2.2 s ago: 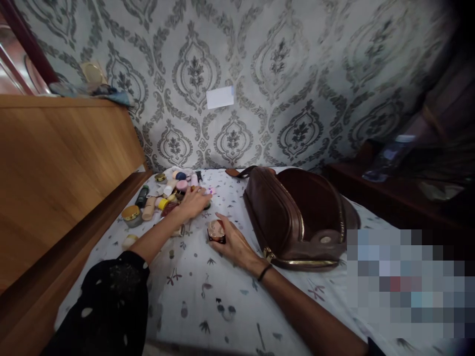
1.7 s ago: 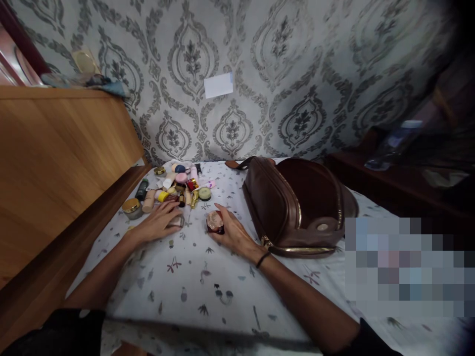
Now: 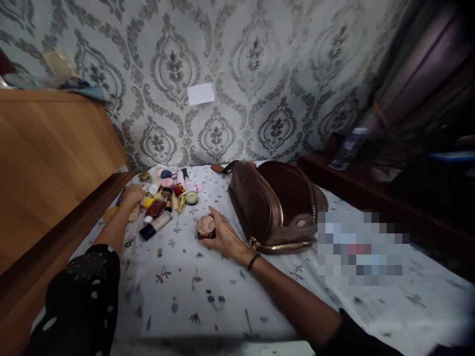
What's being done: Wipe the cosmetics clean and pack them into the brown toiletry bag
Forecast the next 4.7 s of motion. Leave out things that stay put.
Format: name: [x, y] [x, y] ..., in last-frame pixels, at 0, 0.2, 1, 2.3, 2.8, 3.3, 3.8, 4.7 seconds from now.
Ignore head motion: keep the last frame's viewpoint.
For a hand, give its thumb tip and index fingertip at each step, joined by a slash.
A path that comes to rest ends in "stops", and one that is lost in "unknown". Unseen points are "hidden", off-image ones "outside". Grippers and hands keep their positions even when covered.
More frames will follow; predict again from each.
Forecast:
red jar with rose-gold lid: [206, 227] [207, 228] [206, 227] [190, 235] [191, 232] stops
white wipe: hidden [135, 182] [189, 225] [175, 227] [173, 224] [175, 229] [174, 226] [182, 225]
right hand: [201, 242]/[206, 207] [201, 244]/[207, 211] [202, 240]/[201, 226] [184, 255]/[187, 224] [188, 249]/[193, 230] [190, 249]/[192, 226] [190, 246]/[188, 224] [190, 244]/[188, 223]

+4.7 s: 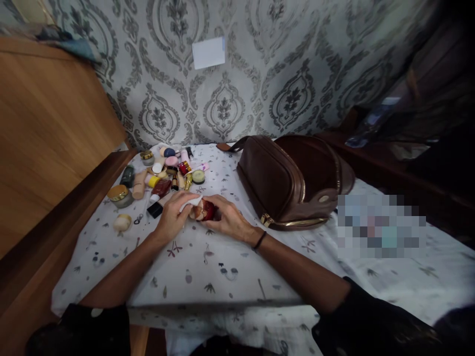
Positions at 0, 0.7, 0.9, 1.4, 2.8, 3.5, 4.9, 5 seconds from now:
white wipe: [192, 202] [191, 210] [188, 208] [187, 209] [196, 219] [187, 218] [196, 212] [198, 213]
left hand: [190, 202]/[200, 198] [188, 210]/[197, 216] [187, 207]/[193, 213] [189, 204]/[195, 200] [198, 205]/[205, 201] [191, 203]/[193, 203] [198, 207]/[201, 197] [199, 208]/[204, 199]
right hand: [201, 221]/[199, 200] [203, 218]/[203, 198] [203, 219]/[202, 197] [203, 219]/[202, 197] [204, 222]/[199, 187] [201, 222]/[201, 190] [205, 208]/[209, 197] [205, 207]/[211, 198]

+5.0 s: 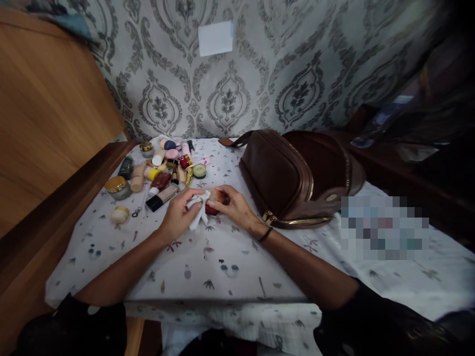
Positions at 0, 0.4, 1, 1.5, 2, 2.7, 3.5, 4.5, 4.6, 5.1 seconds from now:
red jar with rose-gold lid: [215, 202] [214, 203] [205, 211] [202, 212] [210, 202] [215, 198] [210, 204] [209, 208] [209, 207] [208, 203]
white wipe: [199, 208] [198, 213] [188, 210] [187, 210] [191, 209] [200, 215] [191, 210] [193, 210] [192, 210] [187, 205]
left hand: [200, 202]/[205, 194] [201, 203]/[209, 200] [194, 197]/[197, 193] [193, 197]/[197, 192] [195, 195]/[196, 192] [205, 209]/[211, 208] [193, 195]/[197, 193] [194, 200]/[201, 197] [195, 201]/[202, 196] [189, 197]/[193, 194]
right hand: [207, 201]/[212, 193] [204, 209]/[211, 195] [202, 224]/[199, 201] [201, 230]/[198, 208] [203, 216]/[204, 196] [207, 207]/[214, 195] [202, 216]/[204, 194] [203, 218]/[206, 200] [203, 218]/[204, 198] [208, 206]/[208, 194]

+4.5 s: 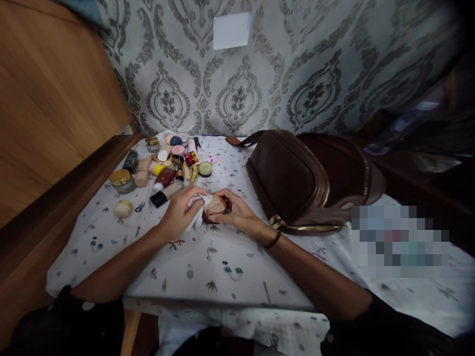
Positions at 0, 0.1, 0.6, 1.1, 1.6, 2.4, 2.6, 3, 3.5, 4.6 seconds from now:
white wipe: [198, 209] [198, 209] [192, 203] [197, 205] [205, 204] [196, 203] [199, 202] [203, 199] [208, 202] [210, 202]
left hand: [200, 199]/[207, 196] [201, 199]/[209, 195] [196, 195]/[199, 192] [200, 199]/[209, 199] [203, 202]/[214, 203] [200, 198]/[207, 196] [202, 199]/[210, 196] [201, 199]/[211, 196] [204, 202]/[215, 199] [206, 204]/[217, 200]
right hand: [208, 218]/[212, 199] [208, 218]/[210, 197] [214, 206]/[214, 194] [213, 205]/[209, 189] [215, 200]/[210, 190] [215, 199]/[214, 192] [215, 197]/[217, 195] [215, 203]/[215, 189] [216, 199]/[216, 189] [216, 198]/[215, 192]

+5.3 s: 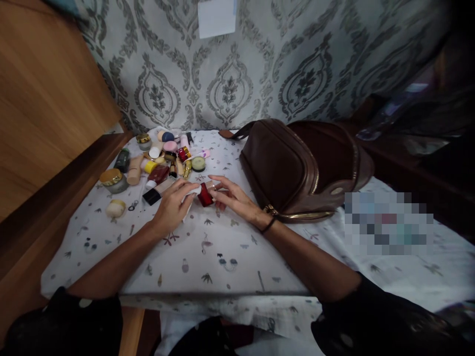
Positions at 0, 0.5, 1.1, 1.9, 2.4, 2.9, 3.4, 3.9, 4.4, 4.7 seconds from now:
white wipe: [192, 195] [204, 192] [199, 194] [204, 193] [196, 193] [204, 193] [201, 193] [202, 192] stops
left hand: [194, 192]/[202, 187] [201, 197]/[214, 188] [197, 196]/[208, 185] [198, 199]/[214, 187] [195, 193]/[205, 183] [199, 199]/[214, 189] [198, 197]/[210, 185] [198, 197]/[211, 185] [201, 200]/[214, 189] [200, 199]/[213, 188]
right hand: [209, 192]/[206, 180] [210, 190]/[209, 182] [210, 188]/[212, 183] [214, 183]/[213, 187] [212, 185]/[213, 180] [214, 183]/[214, 187] [215, 181]/[215, 186] [211, 185]/[213, 185] [215, 180]/[218, 190] [214, 184]/[215, 186]

